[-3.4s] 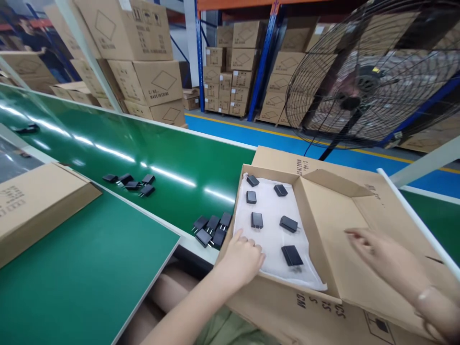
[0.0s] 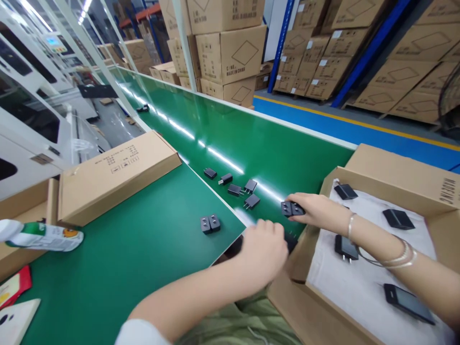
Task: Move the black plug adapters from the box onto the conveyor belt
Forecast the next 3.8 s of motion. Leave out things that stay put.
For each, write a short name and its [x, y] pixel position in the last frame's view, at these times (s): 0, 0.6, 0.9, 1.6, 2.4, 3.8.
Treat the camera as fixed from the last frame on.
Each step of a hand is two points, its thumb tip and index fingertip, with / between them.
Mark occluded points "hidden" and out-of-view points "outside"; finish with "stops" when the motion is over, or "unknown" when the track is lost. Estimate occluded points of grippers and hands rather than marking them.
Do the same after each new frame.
row of black plug adapters: [291, 209] [214, 224] [211, 222] [275, 232] [404, 338] outside
left hand: [277, 242]/[271, 234] [192, 246]/[195, 231] [191, 240]/[197, 222] [191, 245]/[201, 248] [288, 279]/[298, 282] [372, 304]/[349, 307]
right hand: [291, 218]/[286, 209] [230, 231]/[223, 219] [220, 241]/[209, 215] [265, 204]/[259, 222] [367, 271]/[348, 311] outside/[368, 320]

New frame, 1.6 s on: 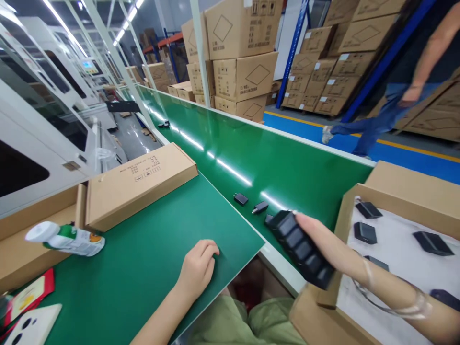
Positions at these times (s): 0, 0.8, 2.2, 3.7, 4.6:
row of black plug adapters: [300, 249] outside outside hidden hidden
row of black plug adapters: [257, 206] [257, 206] [257, 206] [302, 239] [221, 231]
left hand: [210, 257]/[221, 261] [314, 303]/[325, 307] [415, 341]/[386, 342] [294, 230]/[284, 217] [221, 234]/[215, 229]
right hand: [289, 219]/[280, 237] [407, 300]/outside outside [317, 243]/[305, 232] [288, 244]/[285, 239]

